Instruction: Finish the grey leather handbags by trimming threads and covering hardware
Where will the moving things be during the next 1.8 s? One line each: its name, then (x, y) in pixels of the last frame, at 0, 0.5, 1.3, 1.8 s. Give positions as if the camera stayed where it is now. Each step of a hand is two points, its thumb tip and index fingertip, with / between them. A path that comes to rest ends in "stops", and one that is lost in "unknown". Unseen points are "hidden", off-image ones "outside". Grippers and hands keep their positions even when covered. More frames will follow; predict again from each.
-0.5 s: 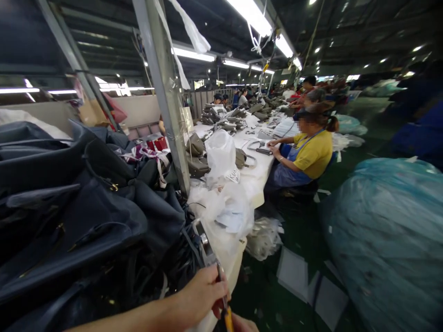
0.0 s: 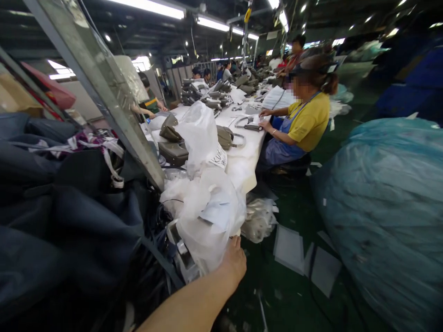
orange-handled pliers: (249, 320) (268, 285) (260, 274) (255, 267)
left hand: (243, 262)/(246, 260) (228, 282)/(223, 283) (246, 260)/(249, 263) (246, 276)/(240, 274)

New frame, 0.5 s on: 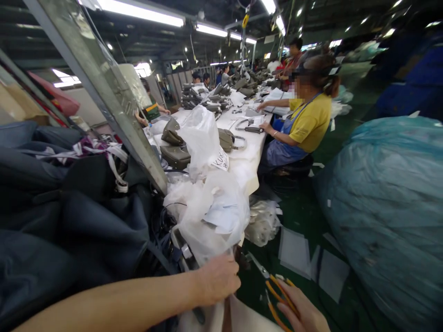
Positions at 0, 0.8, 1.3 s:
orange-handled pliers: (274, 289) (265, 277) (260, 270)
left hand: (233, 286)/(229, 287) (251, 263)/(254, 266) (252, 279)/(246, 278)

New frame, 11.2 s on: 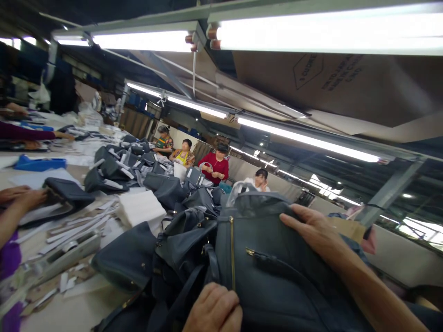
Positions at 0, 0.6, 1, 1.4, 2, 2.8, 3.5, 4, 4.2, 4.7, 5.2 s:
grey leather flap backpack with gold clasp: (270, 267) (211, 291) (211, 321) (213, 319) (201, 298) (203, 280) (215, 299) (218, 293) (218, 292) (218, 290) (215, 289)
right hand: (278, 216)/(279, 218) (260, 286)/(246, 280) (259, 288)/(248, 279) (258, 287)/(247, 280) (231, 325)/(209, 317) (217, 265)/(218, 269) outside outside outside outside outside

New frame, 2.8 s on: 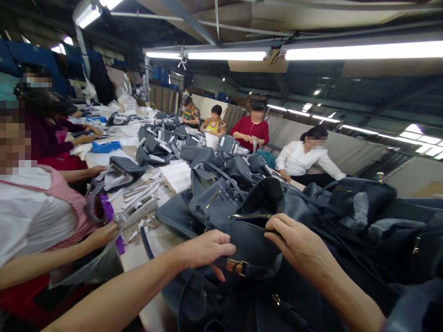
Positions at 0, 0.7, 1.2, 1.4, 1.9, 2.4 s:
grey leather flap backpack with gold clasp: (253, 244) (270, 264) (272, 260) (272, 258) stops
left hand: (241, 252)/(238, 261) (259, 282)/(252, 282) (262, 293)/(258, 296) (260, 293)/(261, 302) (262, 287)/(259, 296) (254, 281)/(247, 279)
right hand: (269, 232)/(269, 236) (276, 315)/(266, 313) (263, 301)/(262, 318) (258, 303)/(258, 315) (262, 302)/(260, 316) (267, 312)/(256, 315)

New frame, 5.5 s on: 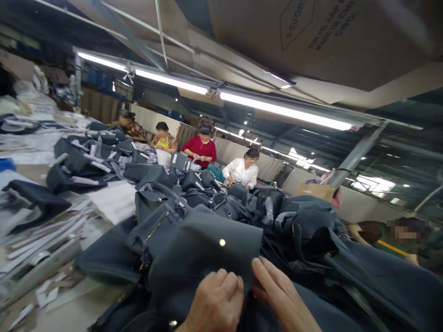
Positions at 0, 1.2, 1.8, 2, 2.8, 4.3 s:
grey leather flap backpack with gold clasp: (208, 263) (179, 276) (186, 285) (181, 300) (189, 322) (177, 298)
left hand: (239, 293)/(244, 285) (173, 266)/(186, 246) (172, 271)/(183, 266) (176, 258)/(184, 259) outside outside

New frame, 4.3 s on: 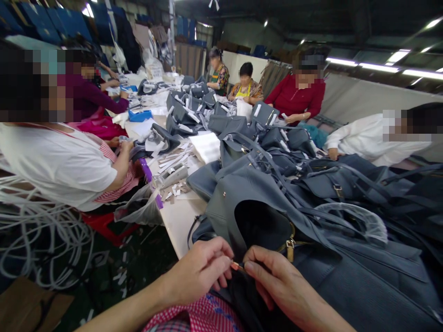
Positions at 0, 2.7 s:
grey leather flap backpack with gold clasp: (277, 235) (267, 207)
left hand: (235, 265)/(234, 268) (243, 182)/(240, 188)
right hand: (244, 260)/(248, 277) (285, 242)/(271, 226)

